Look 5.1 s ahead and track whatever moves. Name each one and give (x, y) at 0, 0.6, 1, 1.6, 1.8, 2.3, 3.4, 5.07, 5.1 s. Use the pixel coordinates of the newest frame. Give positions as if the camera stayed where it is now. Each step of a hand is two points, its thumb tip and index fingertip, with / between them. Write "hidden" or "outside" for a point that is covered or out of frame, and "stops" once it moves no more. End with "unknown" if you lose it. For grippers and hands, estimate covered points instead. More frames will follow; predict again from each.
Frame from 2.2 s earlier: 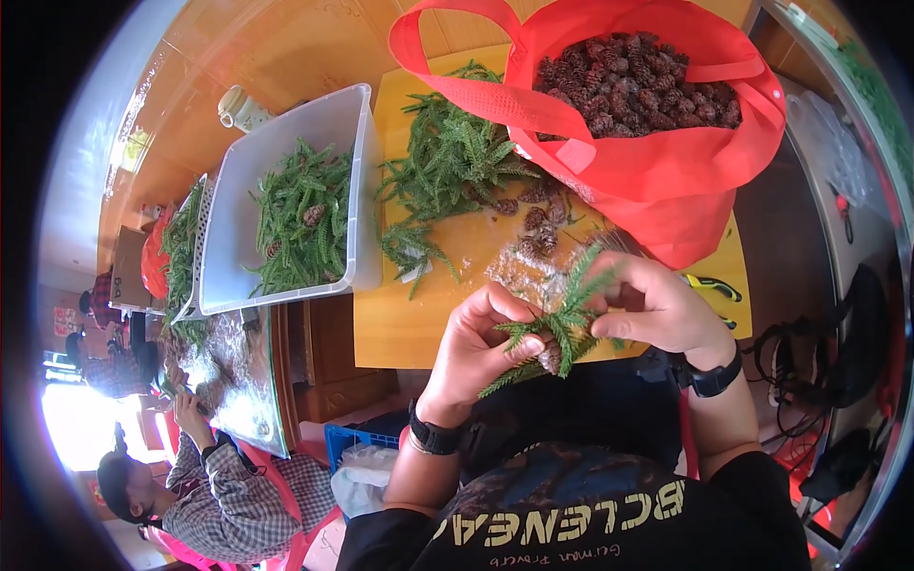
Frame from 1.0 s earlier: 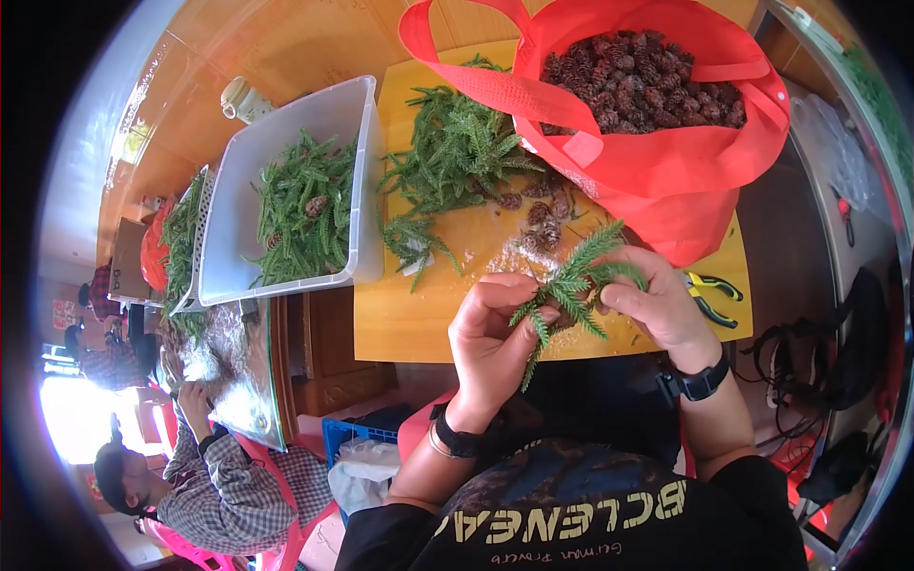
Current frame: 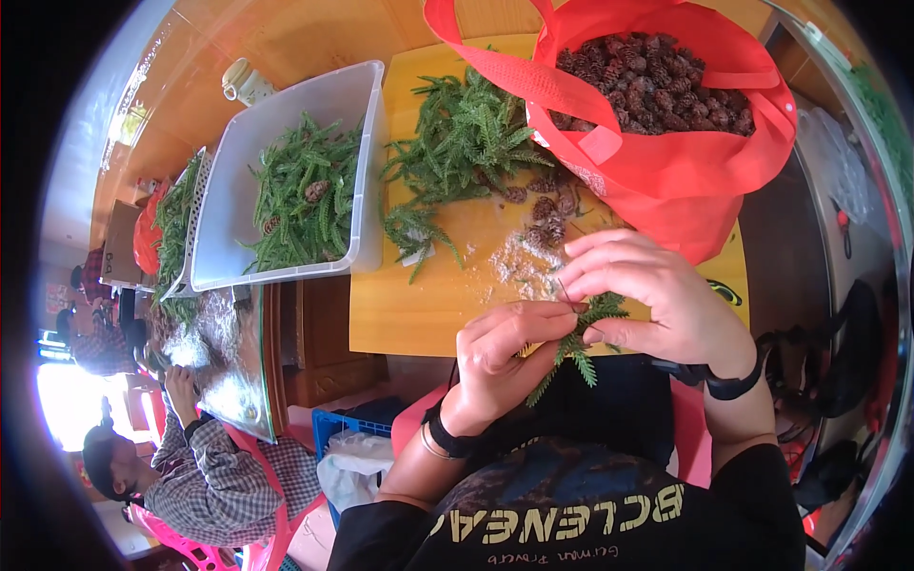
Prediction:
green fir sprig bunch with pine cone: (577, 334) (577, 346) (575, 349) (571, 345) (570, 339) (583, 337) (553, 390) (544, 395) (544, 392)
yellow and black needle-nose pliers: (713, 287) (713, 287) (713, 287) (713, 287) (713, 287) (713, 287) (713, 290) (627, 362) (627, 361)
left hand: (558, 335)/(563, 320) (564, 340)/(572, 327) (569, 336)/(559, 334) (554, 333)/(556, 334) (554, 329)/(552, 328) (563, 335)/(561, 329) (538, 396)/(525, 354) (526, 395)/(523, 362) (526, 392)/(523, 360)
right hand: (590, 330)/(581, 293) (587, 341)/(598, 317) (579, 334)/(604, 320) (590, 334)/(583, 327) (584, 330)/(580, 318) (623, 339)/(602, 291) (728, 324)/(730, 317) (641, 392)/(659, 367) (641, 390)/(660, 367)

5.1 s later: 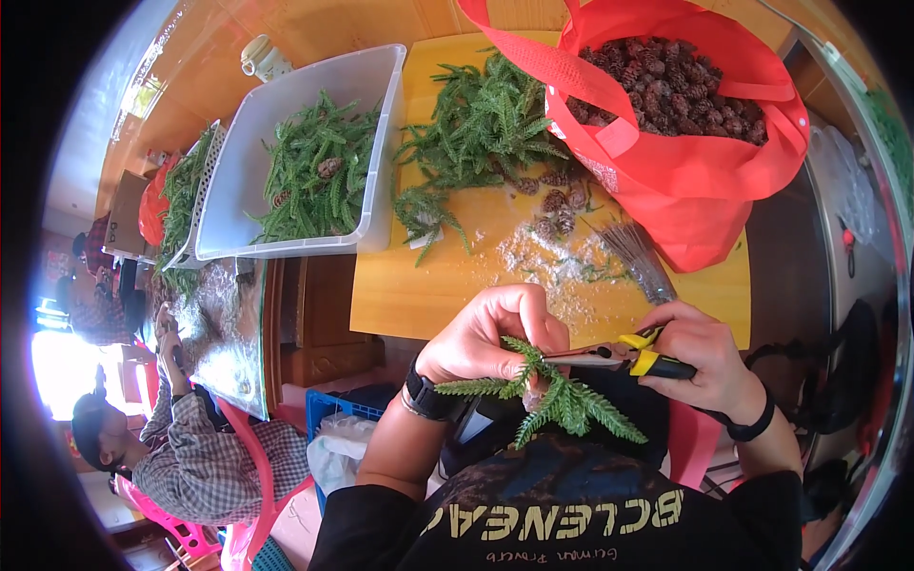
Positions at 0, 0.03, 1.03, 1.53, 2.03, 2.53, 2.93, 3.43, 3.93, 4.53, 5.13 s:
green fir sprig bunch with pine cone: (547, 381) (547, 378) (555, 291) (554, 346) (575, 378) (569, 352) (563, 373) (562, 390) (568, 376) (573, 390) (571, 385)
yellow and black needle-nose pliers: (631, 355) (631, 354) (644, 315) (668, 259) (634, 229) stops
left hand: (530, 379)/(528, 347) (530, 376)/(528, 344) (542, 305)/(553, 297) (542, 348)/(529, 318) (557, 383)/(558, 352) (563, 347)/(565, 337) (553, 378)/(549, 349) (545, 394)/(545, 362) (563, 368)/(569, 356) (567, 390)/(560, 362) (559, 384)/(557, 352)
right hand: (642, 388)/(662, 364) (642, 386)/(663, 364) (667, 358)/(681, 346) (681, 297)/(691, 284) (593, 371)/(597, 340) (599, 338)/(598, 312) (609, 347)/(592, 330) (596, 367)/(592, 351) (600, 359)/(607, 335) (608, 358)/(606, 347) (615, 348)/(612, 337)

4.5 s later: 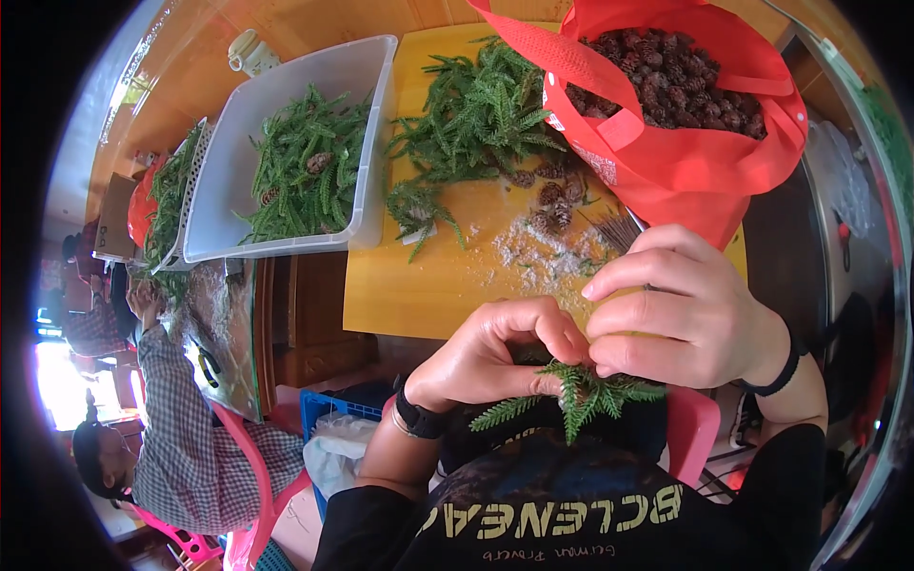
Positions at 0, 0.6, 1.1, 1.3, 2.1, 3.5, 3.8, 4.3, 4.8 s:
green fir sprig bunch with pine cone: (577, 390) (575, 385) (577, 363) (579, 382) (574, 391) (582, 339) (579, 328) (551, 317) (558, 330)
yellow and black needle-nose pliers: (638, 223) (638, 223) (638, 223) (638, 223) (638, 223) (661, 257) (661, 256) (676, 265) (671, 296)
left hand: (571, 389)/(563, 361) (562, 383)/(559, 351) (572, 364)/(567, 344) (573, 374)/(569, 353) (566, 386)/(567, 353) (569, 345)/(564, 327) (570, 334)/(563, 318) (553, 336)/(534, 281) (541, 341)/(533, 295)
right hand: (612, 356)/(611, 345) (619, 345)/(616, 334) (618, 336)/(610, 309) (622, 351)/(614, 332) (624, 354)/(621, 338) (667, 292)/(671, 250) (669, 284)/(681, 253) (689, 304)/(700, 284) (689, 335)/(707, 324)

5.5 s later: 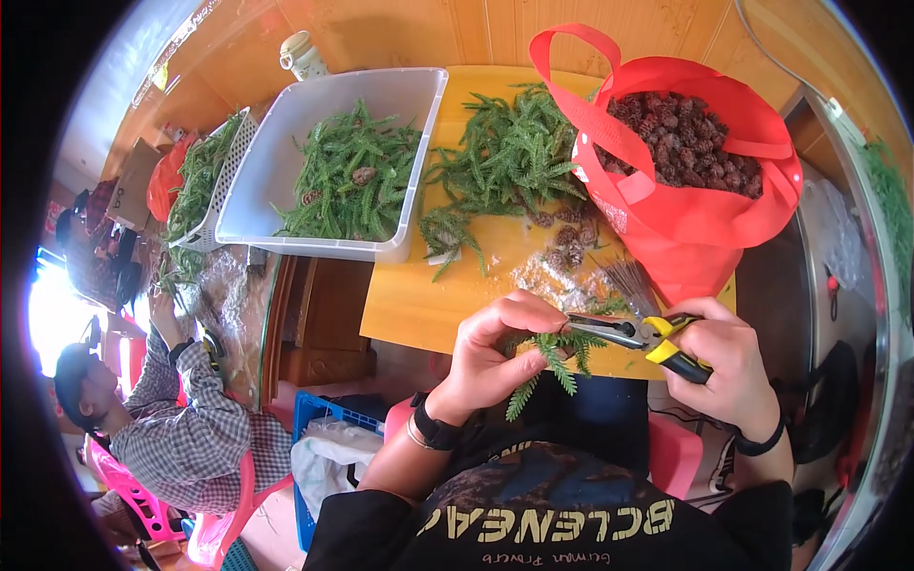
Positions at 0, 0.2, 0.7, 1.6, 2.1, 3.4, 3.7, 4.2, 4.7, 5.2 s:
green fir sprig bunch with pine cone: (560, 345) (562, 342) (562, 334) (568, 322) (554, 306) (554, 314) (553, 314) (546, 321) stops
yellow and black needle-nose pliers: (650, 338) (649, 335) (655, 327) (671, 315) (686, 296) (669, 301) (663, 307) stops
left hand: (549, 359)/(553, 328) (552, 357)/(555, 327) (557, 344)/(558, 320) (569, 327)/(573, 300) (553, 312)/(546, 286) (564, 315)/(560, 288) (558, 322)/(555, 294) (553, 328)/(546, 302) stops
right hand: (673, 365)/(682, 354) (674, 361)/(685, 351) (682, 355)/(696, 346) (698, 347)/(716, 332) (706, 334)/(726, 321) (698, 328)/(716, 322) (694, 329)/(712, 322) (693, 337)/(709, 327) (695, 332)/(707, 323) (693, 329)/(705, 323)

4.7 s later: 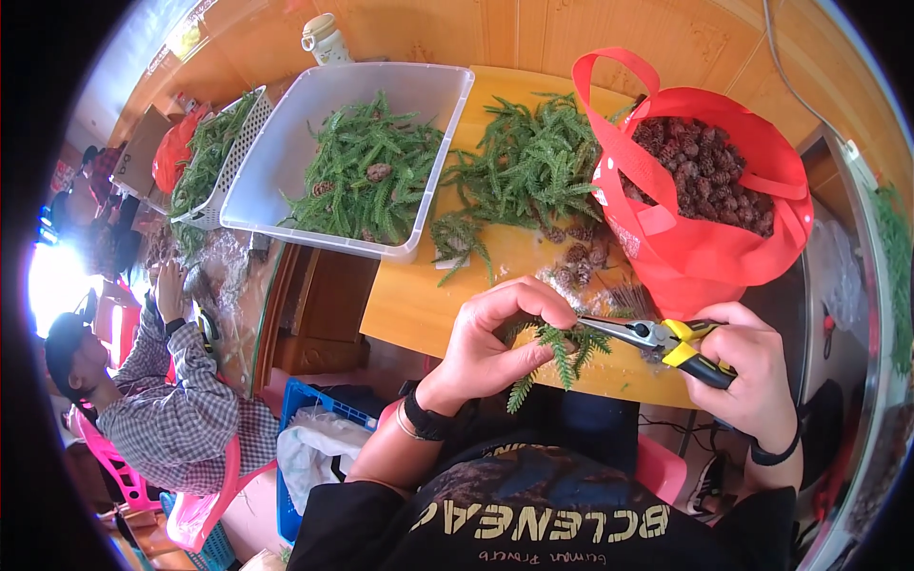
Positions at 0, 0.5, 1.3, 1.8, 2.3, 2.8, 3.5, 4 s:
yellow and black needle-nose pliers: (665, 340) (663, 339) (660, 364) (665, 387) (670, 388) (654, 346) (651, 347) (663, 343)
left hand: (562, 350)/(557, 326) (559, 349)/(558, 325) (556, 356)/(556, 328) (565, 366)/(568, 345) (536, 355)/(543, 337) (560, 351)/(547, 330) (557, 344)/(550, 329) (562, 349)/(564, 330)
right hand: (696, 368)/(709, 362) (695, 365)/(708, 361) (688, 391)/(709, 377) (697, 397)/(676, 413) (683, 434)/(685, 411) (680, 377)/(706, 368) (677, 386)/(698, 366) (686, 375)/(705, 359)

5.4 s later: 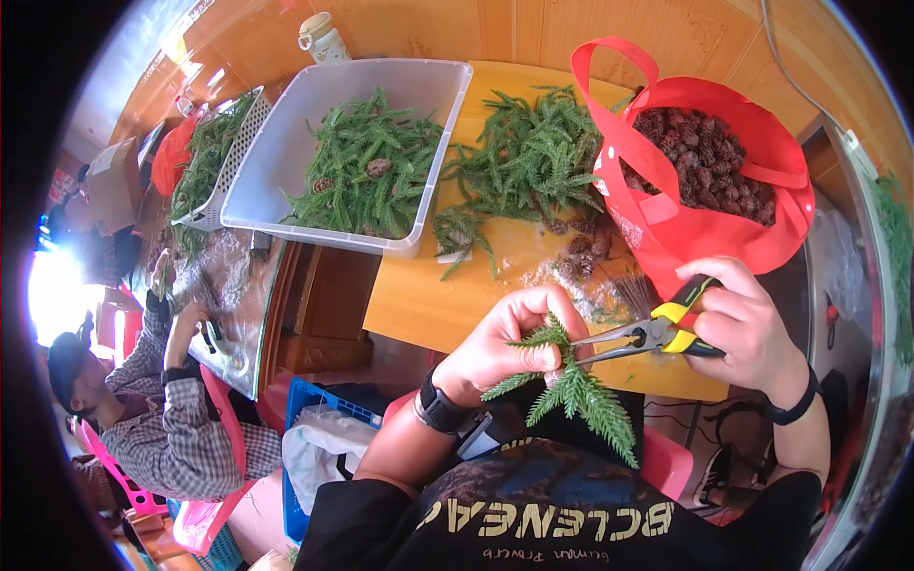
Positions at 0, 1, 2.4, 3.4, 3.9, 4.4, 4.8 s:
green fir sprig bunch with pine cone: (564, 375) (574, 374) (580, 313) (590, 312) stops
yellow and black needle-nose pliers: (663, 331) (665, 338) (662, 337) (649, 277) (647, 269) (654, 278) (656, 284)
left hand: (563, 360)/(555, 340) (578, 369)/(563, 341) (577, 321)/(564, 290) (591, 326)/(579, 291) (604, 330)/(586, 293) (590, 333)/(573, 287) (583, 329)/(576, 291)
right hand: (688, 342)/(713, 334) (688, 355)/(711, 342) (682, 373)/(700, 358) (621, 318)/(627, 294) (621, 307)/(641, 315) (625, 315)/(630, 288) (632, 315)/(636, 293)

